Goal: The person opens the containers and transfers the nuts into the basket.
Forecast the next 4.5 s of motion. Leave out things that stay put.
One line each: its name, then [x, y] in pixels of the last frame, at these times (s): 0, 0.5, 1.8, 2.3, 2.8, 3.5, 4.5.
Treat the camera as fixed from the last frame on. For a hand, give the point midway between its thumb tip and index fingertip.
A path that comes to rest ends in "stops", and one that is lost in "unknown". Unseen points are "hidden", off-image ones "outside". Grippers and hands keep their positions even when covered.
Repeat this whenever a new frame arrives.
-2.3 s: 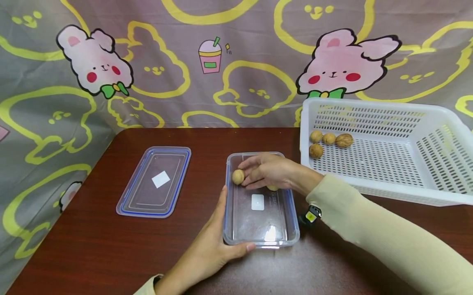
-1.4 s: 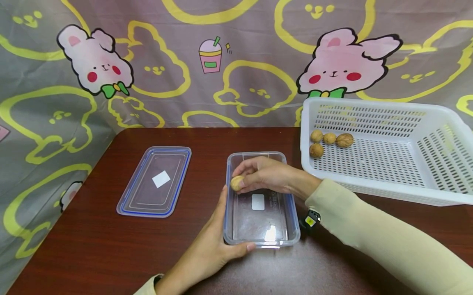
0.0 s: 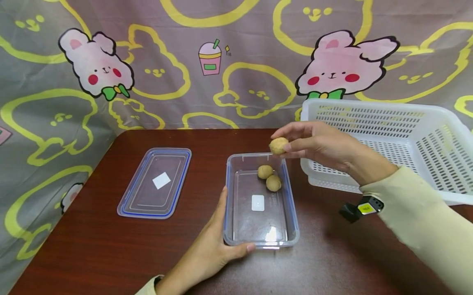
small tan walnut: [279, 146] [311, 135] [334, 146] [333, 153] [332, 154] [335, 157] [335, 157]
right hand: [277, 144] [309, 131] [328, 142] [331, 151] [335, 149] [342, 136] [303, 150]

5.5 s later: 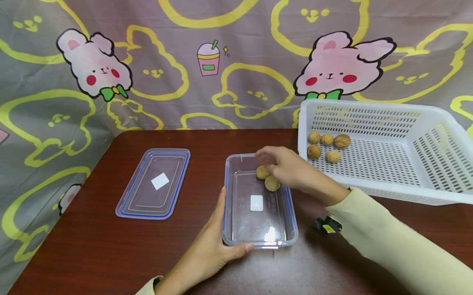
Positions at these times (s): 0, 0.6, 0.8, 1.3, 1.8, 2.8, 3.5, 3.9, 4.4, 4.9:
oval tan walnut: [262, 172] [258, 174] [255, 176] [244, 179] [238, 182] [237, 184] [258, 164] [289, 143] [332, 116] [354, 115]
right hand: [261, 161] [257, 163] [254, 166] [247, 175] [241, 181] [234, 185] [255, 165] [285, 138] [333, 111] [354, 111]

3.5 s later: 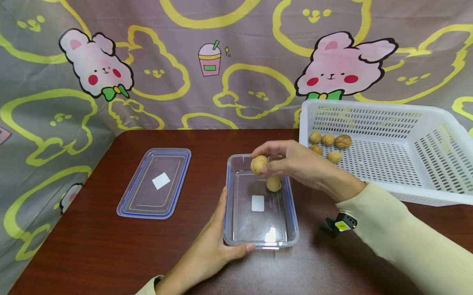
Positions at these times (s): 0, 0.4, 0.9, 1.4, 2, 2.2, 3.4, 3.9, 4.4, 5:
oval tan walnut: [259, 165] [290, 144] [333, 116] [355, 116] [364, 140] [362, 146] [357, 155] stops
right hand: [256, 166] [286, 139] [334, 111] [355, 112] [361, 136] [360, 143] [362, 139] [353, 118] [311, 137] [279, 162]

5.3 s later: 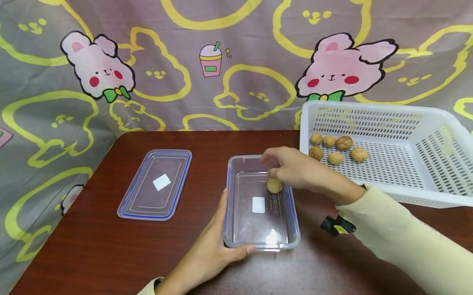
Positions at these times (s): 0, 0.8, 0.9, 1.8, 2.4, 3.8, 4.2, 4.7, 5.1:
round pale walnut: [274, 185] [263, 187] [260, 188] [240, 190] [239, 191] [283, 154] [332, 137] [368, 143] [379, 144]
right hand: [264, 169] [257, 180] [256, 182] [244, 189] [236, 193] [279, 155] [328, 134] [366, 139] [378, 141]

